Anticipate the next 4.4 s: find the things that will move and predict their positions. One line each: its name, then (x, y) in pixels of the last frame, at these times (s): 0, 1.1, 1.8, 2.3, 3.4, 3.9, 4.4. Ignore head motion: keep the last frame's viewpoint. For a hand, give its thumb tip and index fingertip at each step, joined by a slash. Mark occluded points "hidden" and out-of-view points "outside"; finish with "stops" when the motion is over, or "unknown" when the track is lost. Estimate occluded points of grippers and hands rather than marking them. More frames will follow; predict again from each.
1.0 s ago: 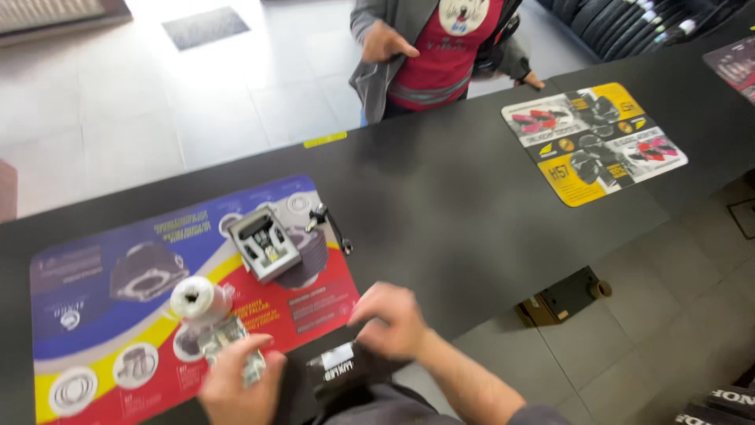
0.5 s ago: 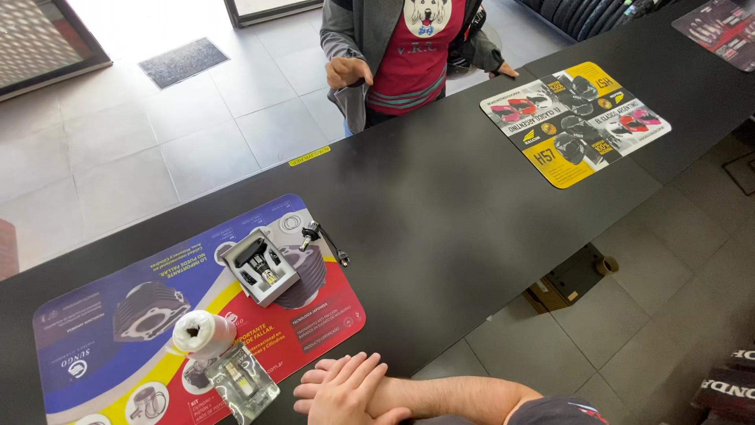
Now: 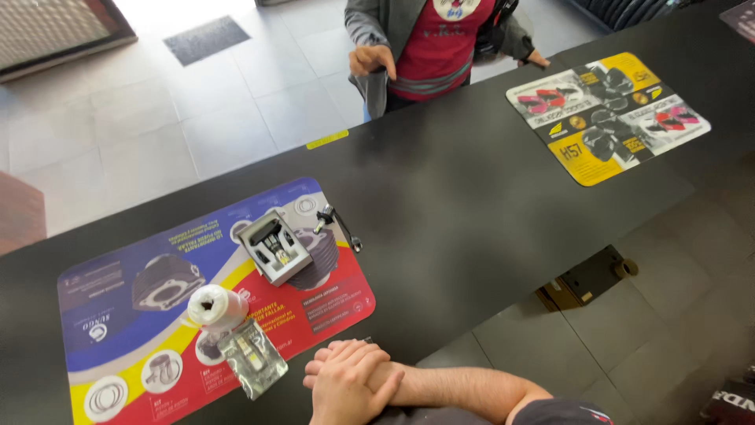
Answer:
black LED bulb with cable: (330, 216) (330, 216) (330, 216) (330, 216) (330, 223) (320, 228) (343, 248)
left hand: (365, 355)/(306, 348) (383, 351)/(359, 328) (382, 359)/(376, 345) (365, 331)/(357, 323) (329, 237)/(319, 231) (323, 243)/(308, 239) (336, 272)/(332, 256)
right hand: (404, 381)/(394, 375) (391, 391)/(389, 378) (395, 381)/(392, 374) (325, 422)/(311, 384) (347, 380)/(341, 389) (354, 362)/(349, 366) (370, 301)/(366, 292)

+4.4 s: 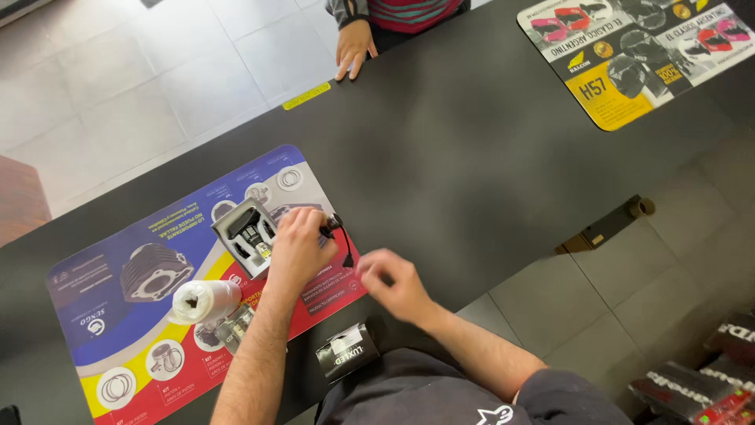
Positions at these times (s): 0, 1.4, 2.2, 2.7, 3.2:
black LED bulb with cable: (333, 224) (334, 247) stops
left hand: (328, 249)/(322, 232) (304, 302)/(284, 289) (319, 312)/(318, 329) (321, 308)/(309, 314) (319, 307)/(310, 300)
right hand: (363, 283)/(358, 274) (355, 276)/(356, 253) (355, 276)/(377, 290) stops

